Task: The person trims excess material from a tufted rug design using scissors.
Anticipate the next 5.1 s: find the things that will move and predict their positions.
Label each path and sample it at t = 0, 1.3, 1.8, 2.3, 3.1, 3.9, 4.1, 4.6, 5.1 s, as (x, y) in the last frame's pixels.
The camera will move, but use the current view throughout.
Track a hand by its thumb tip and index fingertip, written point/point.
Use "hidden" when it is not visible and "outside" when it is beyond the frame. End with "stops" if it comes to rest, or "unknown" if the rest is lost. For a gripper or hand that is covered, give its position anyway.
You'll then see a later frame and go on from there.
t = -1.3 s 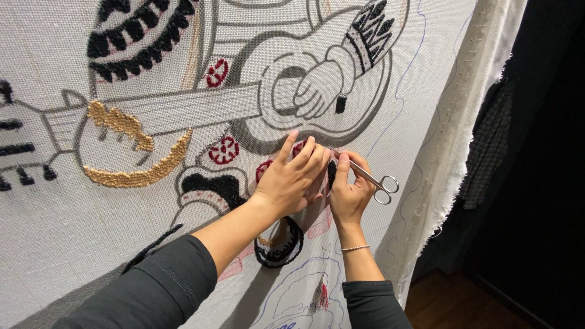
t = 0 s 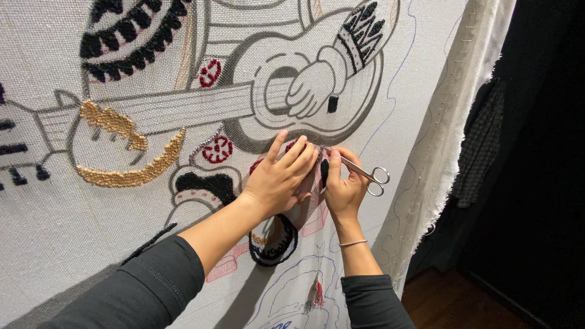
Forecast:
small silver scissors: (360, 171) (351, 170) (356, 173) (357, 173) (359, 175) (357, 175) (356, 174) (369, 178) (385, 189)
left hand: (306, 194)/(312, 148) (302, 195)/(311, 150) (298, 195)/(311, 150) (301, 195)/(311, 150) (302, 196)/(312, 149) (302, 196)/(313, 150) (300, 197)/(312, 150) (303, 201)/(318, 159) (275, 271)/(288, 237)
right hand: (334, 152)/(332, 149) (326, 156)/(326, 153) (331, 156)/(331, 153) (332, 157)/(332, 152) (332, 157)/(333, 152) (332, 160)/(330, 156) (330, 160)/(327, 156) (339, 163)/(336, 158) (357, 168)/(352, 163)

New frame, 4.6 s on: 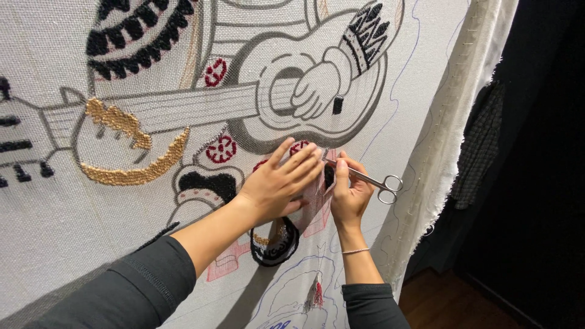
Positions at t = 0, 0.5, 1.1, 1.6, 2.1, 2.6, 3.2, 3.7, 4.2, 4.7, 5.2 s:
small silver scissors: (369, 179) (386, 191) (375, 254) outside outside outside outside outside outside outside outside
left hand: (304, 201)/(319, 159) (275, 271)/(287, 237) outside/(235, 315) outside outside outside outside outside (174, 289)/(167, 283) (177, 283)/(173, 286) (175, 301)/(169, 304)
right hand: (340, 164)/(337, 159) (358, 169)/(353, 164) (346, 232)/(331, 229) outside outside outside outside outside outside outside outside

